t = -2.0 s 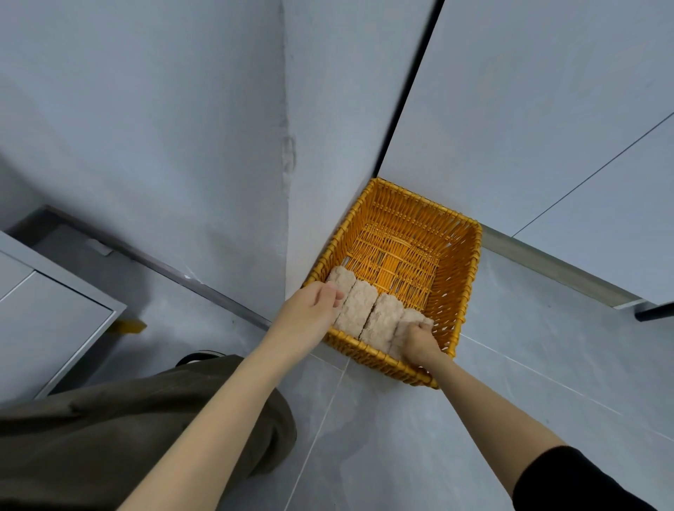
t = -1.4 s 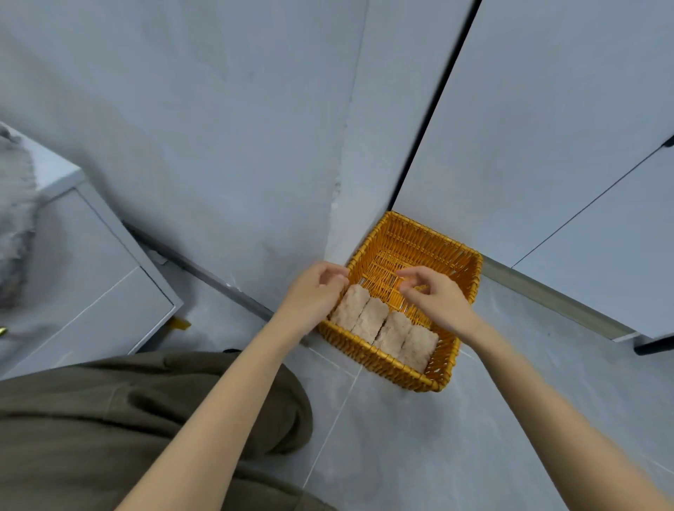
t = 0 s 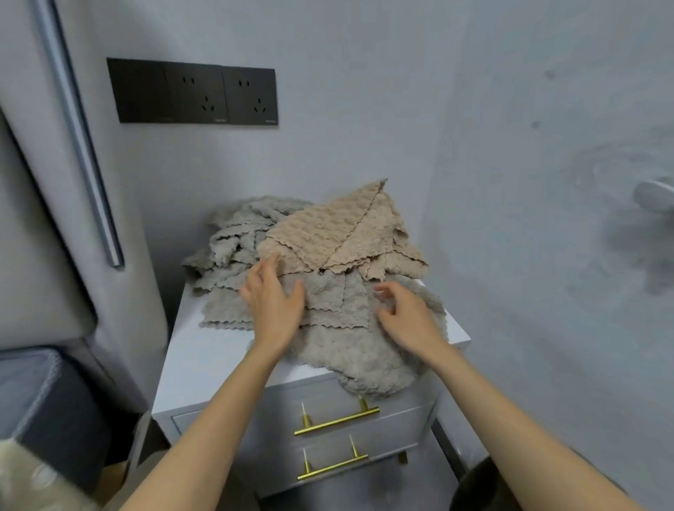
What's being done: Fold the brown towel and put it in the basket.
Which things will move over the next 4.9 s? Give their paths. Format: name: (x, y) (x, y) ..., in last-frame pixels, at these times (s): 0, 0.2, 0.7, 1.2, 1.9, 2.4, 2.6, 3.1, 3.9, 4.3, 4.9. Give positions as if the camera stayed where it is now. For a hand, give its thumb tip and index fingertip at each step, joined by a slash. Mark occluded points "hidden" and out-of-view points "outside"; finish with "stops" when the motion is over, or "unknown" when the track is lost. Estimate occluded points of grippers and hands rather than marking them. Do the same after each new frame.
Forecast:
brown textured towel: (324, 230) (325, 231) (341, 235) (368, 238) (412, 285) (418, 285) (406, 286) (401, 297) (371, 259) (372, 279) (361, 298)
brown textured towel: hidden hidden hidden (362, 269) (383, 303) (375, 321) stops
left hand: (299, 282)/(278, 254) (283, 257)/(250, 243) (315, 264)/(320, 258) (323, 269)/(329, 258) (375, 339)/(376, 270) (342, 246)/(337, 273) (352, 255)/(349, 254) (340, 264)/(308, 235) (277, 222)/(276, 217) (279, 214)/(282, 226) (288, 272)/(270, 265)
right hand: (378, 306)/(373, 287) (378, 299)/(373, 286) (360, 274)/(362, 250) (419, 249)/(416, 242) (461, 246)/(447, 253) (473, 255)/(450, 258) (463, 259)/(460, 266) (456, 287)/(472, 268) (476, 235)/(476, 229) (468, 222)/(468, 225) (438, 270)/(444, 279)

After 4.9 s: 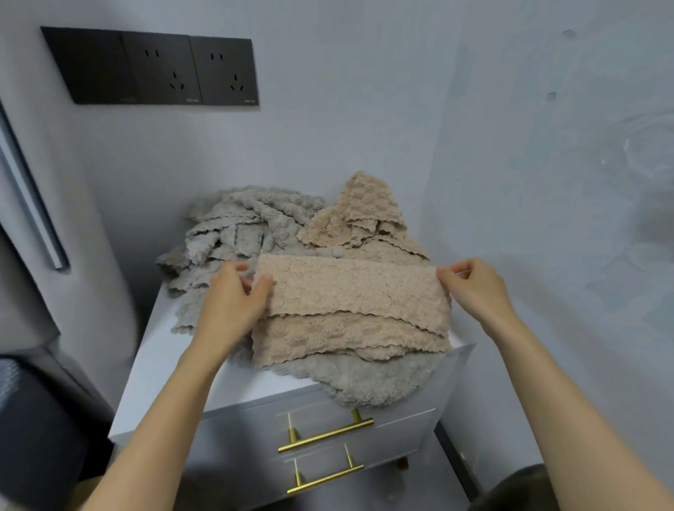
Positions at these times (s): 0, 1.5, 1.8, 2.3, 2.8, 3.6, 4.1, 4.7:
brown textured towel: (353, 298) (351, 314) (358, 306) (378, 276) (390, 293) (389, 294) (394, 288) (402, 289)
left hand: (268, 270)/(250, 263) (273, 287)/(255, 288) (281, 276)/(268, 285) (327, 279)/(327, 280) (380, 310)/(377, 316) (341, 318)/(350, 345) (331, 341)/(351, 298) (367, 298)/(333, 330)
right hand: (439, 266)/(445, 276) (432, 294)/(428, 314) (439, 277)/(437, 290) (474, 223)/(462, 215) (413, 236)/(407, 201) (377, 372)/(384, 323) (421, 341)/(406, 340) (431, 328)/(470, 345)

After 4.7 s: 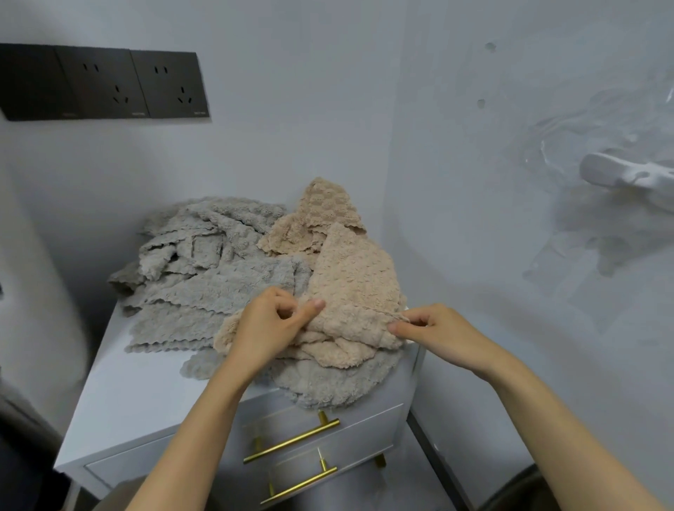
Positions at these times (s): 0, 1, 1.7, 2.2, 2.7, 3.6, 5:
brown textured towel: (356, 290) (353, 296) (355, 283) (354, 282) (355, 280) (359, 271) (352, 282)
left hand: (322, 300)/(292, 334) (308, 334)/(328, 308) (320, 292)/(320, 303) (324, 284)/(311, 289) (316, 314)/(341, 284) (324, 282)/(335, 263) (331, 305)/(347, 278)
right hand: (385, 325)/(421, 338) (373, 347)/(352, 319) (391, 298)/(387, 300) (391, 299)/(391, 293) (390, 320)/(371, 294) (404, 294)/(395, 271) (379, 307)/(365, 280)

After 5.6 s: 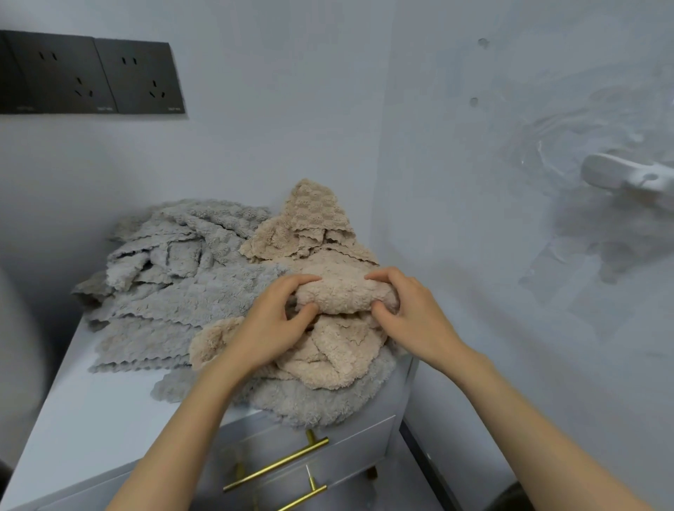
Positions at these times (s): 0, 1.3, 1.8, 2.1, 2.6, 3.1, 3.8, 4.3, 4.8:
brown textured towel: (342, 290) (332, 305) (336, 264) (323, 262) (360, 300) (565, 416) outside outside outside
left hand: (319, 300)/(323, 272) (313, 320)/(328, 285) (321, 271)/(306, 268) (304, 257)/(318, 264) (336, 284)/(351, 276) (516, 352)/(500, 334) outside outside outside
right hand: (374, 301)/(363, 275) (344, 317)/(346, 286) (345, 275)/(348, 258) (337, 292)/(349, 261) (363, 328)/(368, 296) (523, 410)/(546, 391) outside outside outside

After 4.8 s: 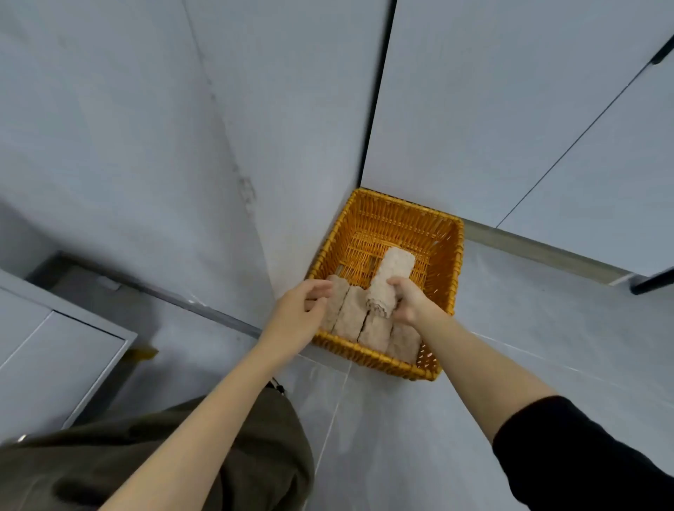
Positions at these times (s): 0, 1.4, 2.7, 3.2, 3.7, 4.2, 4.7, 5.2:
brown textured towel: (390, 280) (348, 258) (298, 365) hidden hidden hidden hidden hidden
left hand: (325, 296)/(335, 282) (325, 285)/(334, 271) (8, 251)/(20, 203) unknown
right hand: (383, 284)/(383, 286) (339, 271)/(349, 253) (135, 265)/(84, 239) unknown

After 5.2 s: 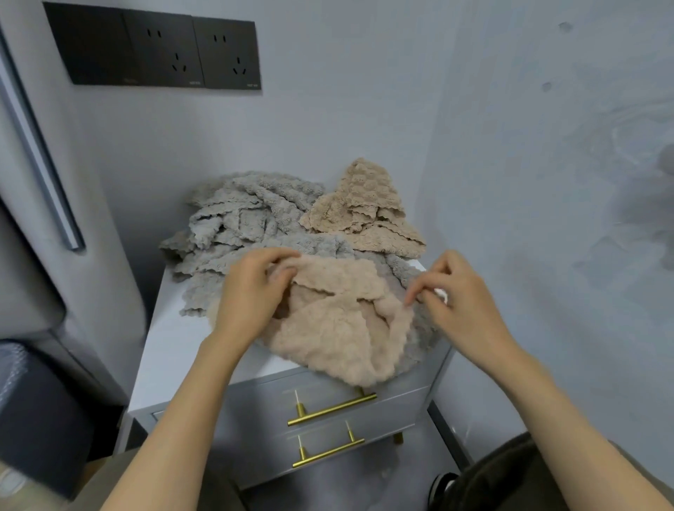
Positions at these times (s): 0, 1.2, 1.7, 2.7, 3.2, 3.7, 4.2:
brown textured towel: (332, 316) (346, 317) (336, 314) (347, 313) (346, 313) (346, 290) (343, 291)
left hand: (295, 263)/(301, 252) (275, 264)/(281, 285) (273, 281)/(270, 285) (254, 277)/(267, 270) (245, 267)/(247, 272) (263, 249)/(262, 261) (273, 257)/(266, 253)
right hand: (423, 290)/(405, 301) (408, 295)/(437, 258) (410, 302)/(416, 296) (450, 280)/(431, 304) (437, 272)/(428, 270) (427, 250)/(421, 261) (409, 282)/(417, 269)

